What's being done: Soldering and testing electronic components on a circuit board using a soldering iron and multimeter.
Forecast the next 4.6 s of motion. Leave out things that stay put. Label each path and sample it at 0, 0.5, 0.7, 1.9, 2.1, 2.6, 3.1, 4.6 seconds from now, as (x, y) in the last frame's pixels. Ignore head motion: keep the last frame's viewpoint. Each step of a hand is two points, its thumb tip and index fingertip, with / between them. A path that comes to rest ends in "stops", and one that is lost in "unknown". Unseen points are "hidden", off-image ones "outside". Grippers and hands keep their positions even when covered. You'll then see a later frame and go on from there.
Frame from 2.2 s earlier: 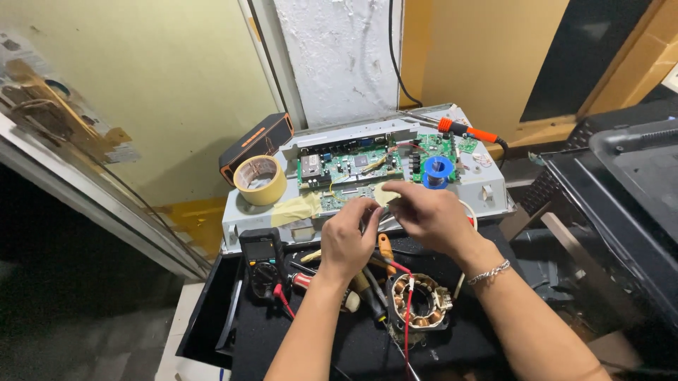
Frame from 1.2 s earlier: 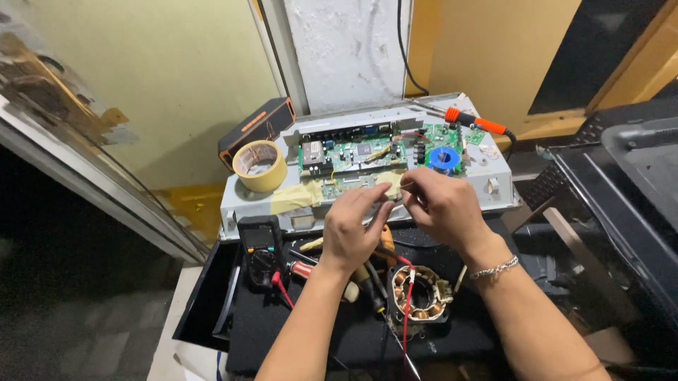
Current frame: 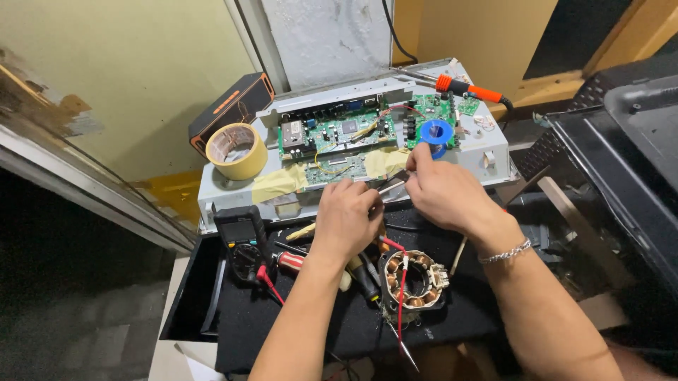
red utility knife: (445, 188) (430, 198) (429, 198) (428, 199) (427, 199) (427, 201) (430, 199) (439, 202)
right hand: (408, 178)/(415, 171) (398, 197)/(404, 195) (396, 196)/(403, 196) (396, 201)/(400, 198) (395, 200)/(400, 198) (396, 204)/(395, 196) (397, 202)/(398, 195) (396, 193)/(401, 198)

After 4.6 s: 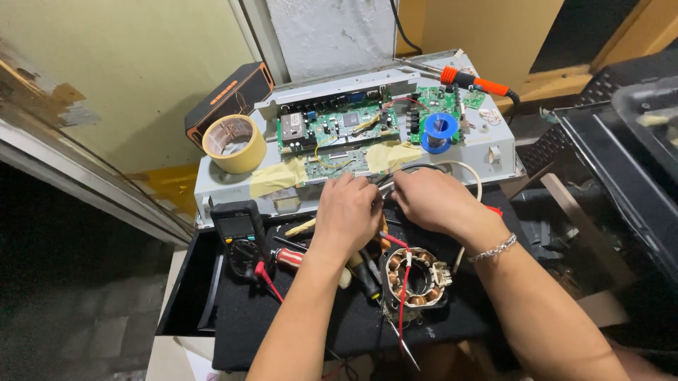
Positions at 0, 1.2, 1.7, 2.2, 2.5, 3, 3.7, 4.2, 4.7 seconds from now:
red utility knife: (443, 199) (432, 199) (429, 202) (431, 201) (432, 202) (430, 203) (432, 202) (452, 179) (443, 193)
left hand: (380, 206)/(372, 204) (380, 207)/(372, 204) (379, 207)/(372, 204) (379, 210)/(372, 206) (380, 210)/(372, 206) (380, 208)/(372, 206) (376, 198)/(372, 196) (368, 175)/(369, 177) (327, 159)/(330, 159)
right hand: (399, 189)/(403, 194) (397, 196)/(401, 198) (396, 197)/(399, 200) (397, 198)/(400, 199) (396, 199)/(401, 200) (398, 199)/(401, 202) (397, 198)/(398, 199) (413, 175)/(418, 165) (410, 199)/(411, 193)

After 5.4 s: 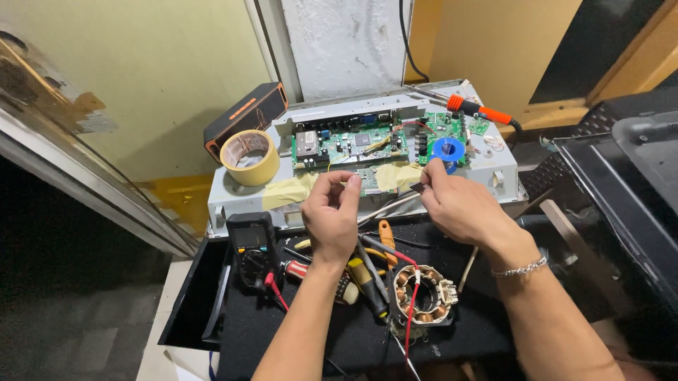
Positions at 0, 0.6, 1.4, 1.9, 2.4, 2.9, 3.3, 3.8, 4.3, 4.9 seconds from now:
red utility knife: (458, 201) (477, 196) (462, 188) (468, 194) (463, 209) (454, 214) (448, 211) (459, 203) (456, 203) (468, 212)
short thin wire: (358, 182) hidden hidden hidden hidden hidden hidden hidden hidden (366, 194)
left hand: (356, 180)/(358, 181) (363, 183)/(366, 185) (381, 223)/(384, 214) (387, 224)/(391, 218) (384, 219)/(386, 216) (386, 217)/(385, 220) (389, 220)/(388, 213) (397, 226)/(392, 228) (376, 221)/(384, 217) (352, 195)/(364, 192)
right hand: (425, 194)/(430, 188) (418, 204)/(416, 202) (410, 209)/(414, 213) (419, 196)/(415, 192) (411, 209)/(419, 201) (414, 214)/(420, 211) (420, 211)/(426, 209) (422, 204)/(424, 192) (407, 202)/(415, 185) (426, 162)/(428, 162)

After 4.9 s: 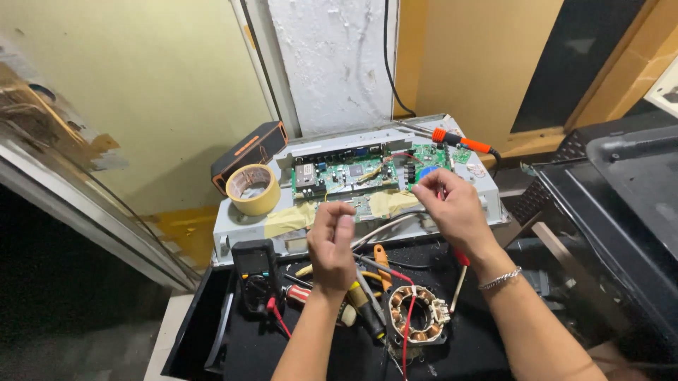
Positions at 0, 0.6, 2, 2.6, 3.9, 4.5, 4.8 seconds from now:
red utility knife: (453, 233) (425, 233) (430, 238) (410, 222) (419, 195) stops
short thin wire: (358, 218) (354, 210) stops
left hand: (345, 219)/(357, 216) (323, 207)/(337, 220) (345, 204)/(346, 203) (348, 212)/(347, 214) (347, 216)/(348, 216) stops
right hand: (413, 188)/(415, 189) (383, 241)/(374, 235) (397, 194)/(396, 195) (388, 219)/(379, 204) (372, 207)/(371, 213) stops

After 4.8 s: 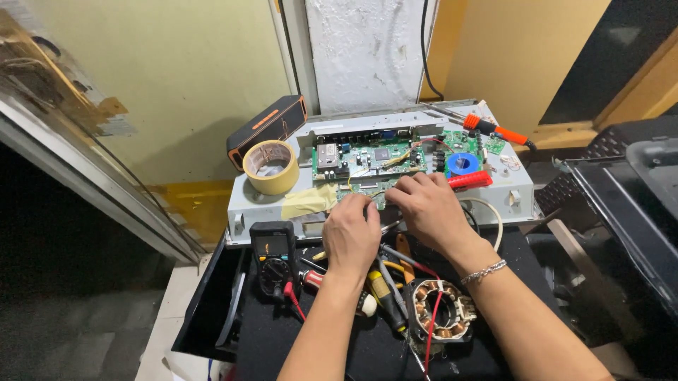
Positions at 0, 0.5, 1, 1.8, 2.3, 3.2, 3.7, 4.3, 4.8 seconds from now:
red utility knife: (451, 184) (471, 189) (459, 197) (448, 185) stops
right hand: (397, 196)/(398, 203) (409, 196)/(404, 185) (403, 203)/(397, 194) (397, 203)/(390, 200) stops

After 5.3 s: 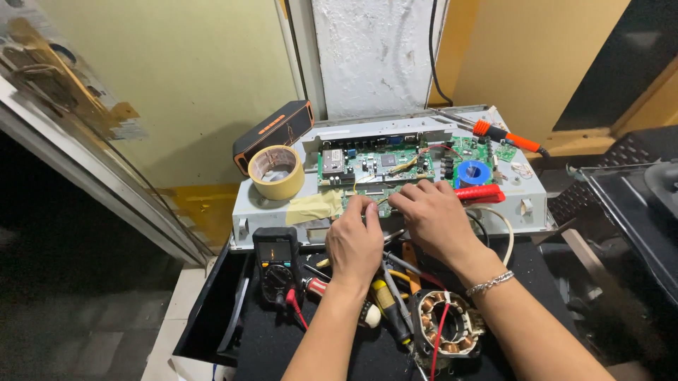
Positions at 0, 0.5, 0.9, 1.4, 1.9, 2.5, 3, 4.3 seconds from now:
red utility knife: (458, 194) (459, 194) (460, 195) (461, 197) (458, 225) (453, 264) stops
orange soldering iron: (489, 130) (489, 130) (489, 130) (489, 130) (489, 130) (488, 132) (493, 127) (490, 158)
right hand: (402, 204)/(400, 206) (403, 205)/(402, 206) (402, 203)/(401, 206) (401, 204)/(401, 207) (408, 231)/(411, 220) (553, 139)/(527, 142) (537, 114)/(536, 134) (467, 160)/(481, 136)

